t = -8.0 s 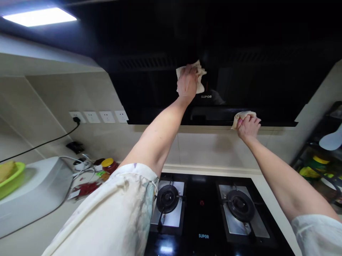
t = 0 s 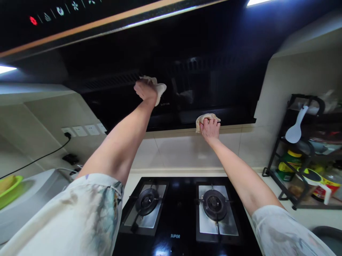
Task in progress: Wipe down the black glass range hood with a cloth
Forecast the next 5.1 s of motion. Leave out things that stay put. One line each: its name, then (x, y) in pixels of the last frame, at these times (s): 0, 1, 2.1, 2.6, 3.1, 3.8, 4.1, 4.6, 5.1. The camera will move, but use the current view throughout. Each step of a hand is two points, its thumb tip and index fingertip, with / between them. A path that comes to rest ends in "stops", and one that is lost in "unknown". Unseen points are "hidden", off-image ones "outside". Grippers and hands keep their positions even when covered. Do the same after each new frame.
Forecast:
off-white cleaning cloth: hidden (167, 105) (151, 127) (138, 171) (124, 219) (130, 218) stops
beige cleaning cloth: (206, 120) (240, 111) (178, 126) (220, 122) (174, 110) (103, 92) (107, 89) (143, 82) (104, 89)
right hand: (202, 124)/(205, 122) (238, 110)/(242, 111) (176, 129)/(177, 129) (217, 122)/(221, 125) unknown

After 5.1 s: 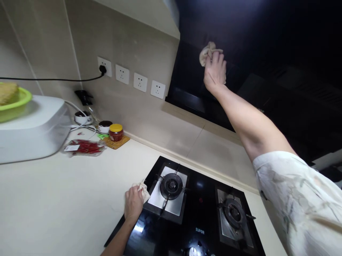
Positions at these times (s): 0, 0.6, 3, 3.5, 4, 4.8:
off-white cleaning cloth: (143, 192) (142, 192) (133, 191) (137, 190) stops
beige cleaning cloth: (210, 55) (203, 52) (260, 108) hidden hidden (275, 67)
left hand: (139, 190)/(140, 188) (138, 189)/(140, 189) (131, 188)/(130, 189) (133, 187)/(133, 189) stops
right hand: (209, 63)/(206, 58) (202, 54)/(197, 55) (262, 112)/(257, 106) unknown

